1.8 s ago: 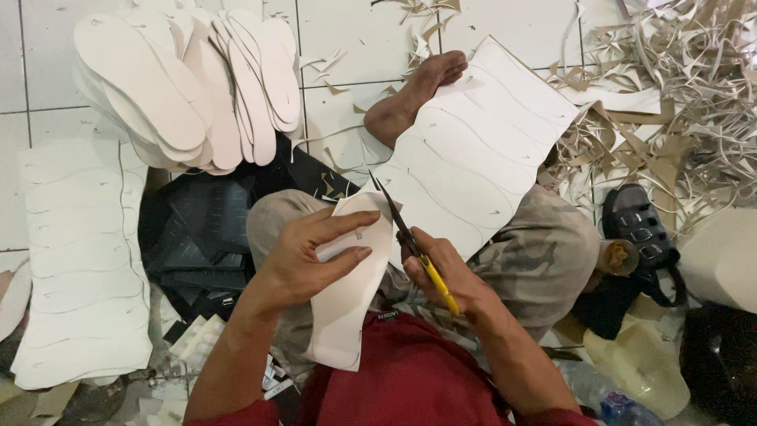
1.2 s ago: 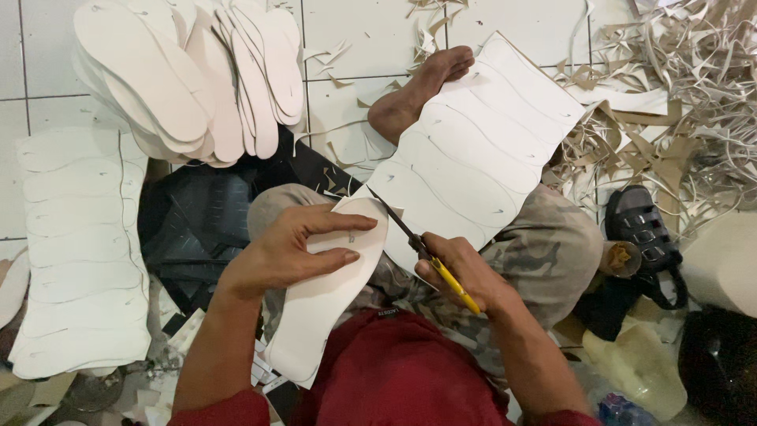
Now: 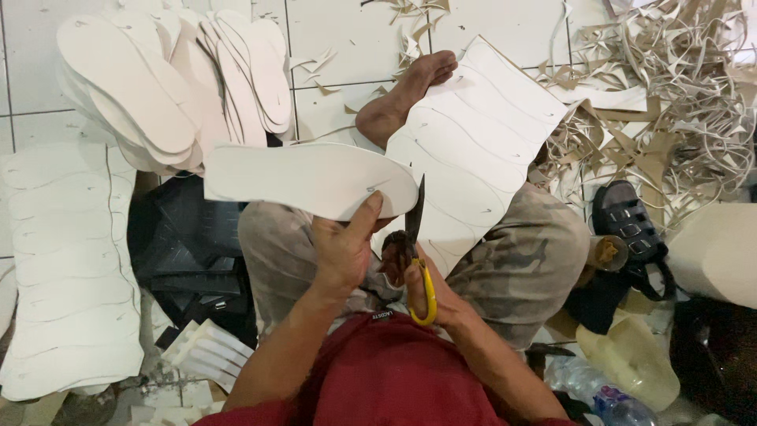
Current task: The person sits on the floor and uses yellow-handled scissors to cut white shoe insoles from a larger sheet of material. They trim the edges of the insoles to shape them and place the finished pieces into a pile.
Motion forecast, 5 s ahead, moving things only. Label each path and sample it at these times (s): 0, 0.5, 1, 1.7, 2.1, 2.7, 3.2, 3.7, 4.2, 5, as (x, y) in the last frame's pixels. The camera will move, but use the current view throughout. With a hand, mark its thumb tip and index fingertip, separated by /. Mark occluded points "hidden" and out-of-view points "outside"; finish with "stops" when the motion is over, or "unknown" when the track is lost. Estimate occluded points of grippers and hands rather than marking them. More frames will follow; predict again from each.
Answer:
yellow-handled scissors: (413, 245) (416, 236) (418, 234) (419, 236) (418, 237) (422, 239) (425, 242) (432, 234) (412, 255) (415, 253)
white insole cutout: (311, 179) (300, 202) (304, 201) (299, 160) (293, 164) (295, 158) (297, 151) (349, 182) (335, 177) (345, 186)
left hand: (381, 200)/(364, 173) (378, 206)/(362, 187) (375, 206)/(357, 182) (357, 192)/(350, 169) (367, 199)/(364, 176) (365, 198)/(363, 178) (355, 200)/(352, 179) (370, 213)/(298, 158) (348, 202)/(321, 150) (352, 207)/(332, 155)
right hand: (410, 260)/(389, 241) (410, 258)/(391, 257) (417, 245)/(405, 265) (417, 257)/(405, 267) (417, 251)/(404, 260) (420, 248)/(413, 259) (421, 255)/(424, 263) (415, 251)/(416, 259) (402, 279)/(401, 249) (414, 271)/(417, 277)

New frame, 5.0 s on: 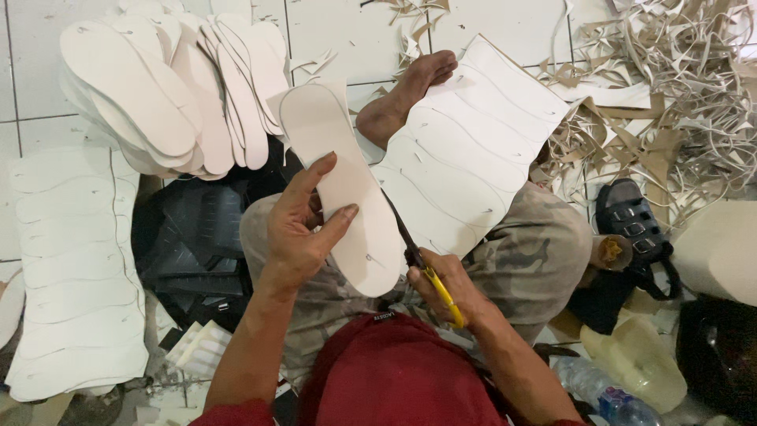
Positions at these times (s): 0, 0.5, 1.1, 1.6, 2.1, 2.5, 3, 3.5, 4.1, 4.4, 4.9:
yellow-handled scissors: (415, 253) (420, 250) (423, 255) (413, 227) (423, 243) (418, 242) (423, 237) (425, 239) (442, 232) (454, 229) (421, 239)
white insole cutout: (343, 187) (365, 203) (374, 225) (388, 240) (390, 252) (388, 255) (387, 258) (367, 265) (338, 218) (322, 100) (323, 185)
left hand: (351, 208)/(330, 156) (372, 220)/(355, 165) (373, 214)/(360, 170) (371, 212)/(360, 171) (384, 225)/(379, 182) (381, 227)/(378, 188) (385, 236)/(389, 193) (373, 238)/(381, 198) (344, 211)/(320, 163) (304, 179)/(290, 166) (402, 205)/(378, 173)
right hand: (415, 271)/(418, 277) (418, 259)/(406, 256) (409, 269)/(398, 255) (410, 278)/(401, 252) (406, 269)/(396, 253) (414, 265)/(404, 239) (420, 247)/(411, 252) (424, 254)/(427, 260) (440, 246)/(445, 258) (449, 238)/(440, 252) (418, 267)/(394, 255)

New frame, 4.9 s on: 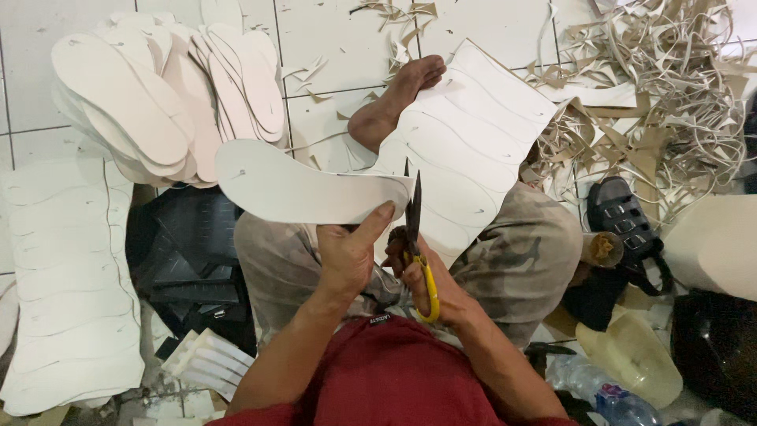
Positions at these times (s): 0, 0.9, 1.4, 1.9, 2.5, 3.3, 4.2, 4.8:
white insole cutout: (313, 189) (323, 196) (313, 181) (288, 129) (313, 135) (337, 145) (349, 150) (351, 150)
left hand: (392, 207)/(368, 176) (402, 203)/(378, 176) (395, 208)/(373, 175) (374, 193)/(263, 165) (377, 206)/(346, 166) (368, 209)/(343, 151) (376, 221)/(360, 162) (374, 209)/(358, 153)
right hand: (410, 268)/(387, 257) (408, 251)/(396, 260) (418, 251)/(411, 260) (408, 251)/(397, 265) (414, 246)/(401, 246) (418, 253)/(412, 263) (415, 254)/(408, 259) (408, 258)/(397, 255)

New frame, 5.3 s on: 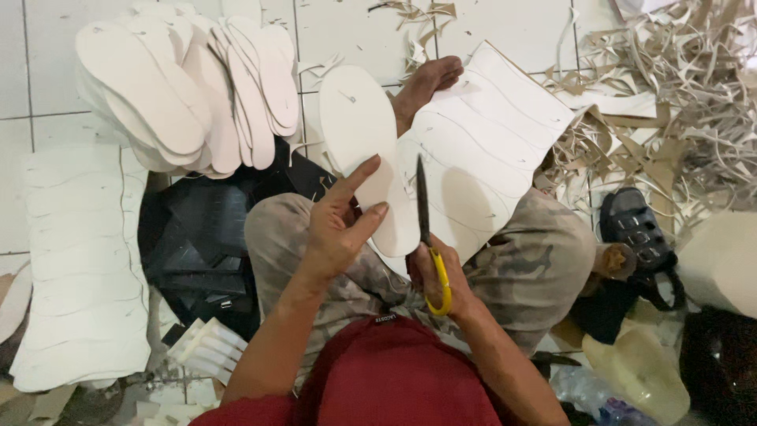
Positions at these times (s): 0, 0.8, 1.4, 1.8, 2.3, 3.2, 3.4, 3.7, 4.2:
yellow-handled scissors: (427, 239) (432, 244) (447, 241) (437, 234) (438, 233) (457, 236) (468, 235) (482, 241) (484, 236)
white insole cutout: (370, 160) (180, 79) (240, 72) (242, 73) (250, 61) (282, 78) stops
left hand: (383, 205)/(372, 156) (236, 189)/(198, 171) (295, 137)/(278, 123) (288, 99)/(264, 81) (245, 80)/(237, 60) (416, 273)/(409, 272) (429, 278)/(419, 276) (428, 267)/(427, 258) (426, 238)/(416, 229)
right hand: (421, 245)/(412, 269) (424, 249)/(423, 267) (439, 247)/(437, 261) (428, 238)/(431, 252) (427, 236)/(430, 250) (446, 240)/(439, 254) (460, 237)/(447, 252) (465, 244)/(458, 255) (477, 237)/(460, 248)

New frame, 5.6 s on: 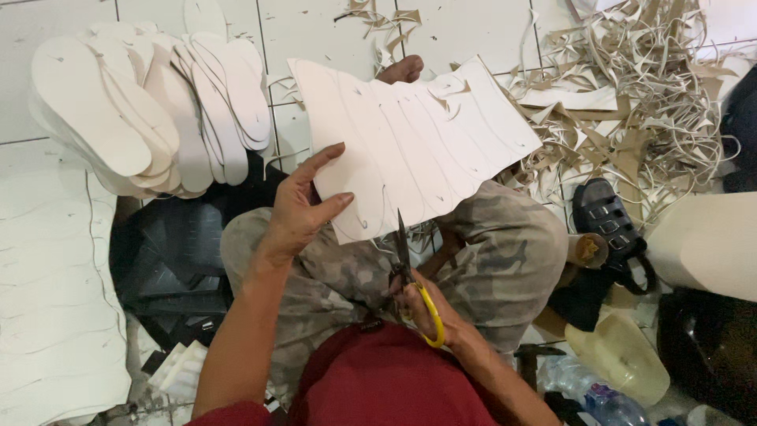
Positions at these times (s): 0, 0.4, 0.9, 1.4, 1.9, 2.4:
yellow-handled scissors: (408, 275) (405, 273) (405, 274) (401, 273) (397, 263) (392, 265)
white sheet with traced insole outlines: (408, 144) (405, 151) (394, 163) (387, 166) stops
left hand: (350, 196)/(336, 145) (345, 201)/(331, 161) (345, 217)/(333, 157) (338, 222)/(329, 167) (339, 230)/(332, 173) (327, 213)/(327, 171)
right hand: (412, 287)/(392, 292) (407, 284)/(404, 305) (404, 289)/(394, 295) (408, 290)/(410, 305) (400, 274)/(400, 292) (391, 276)/(408, 299)

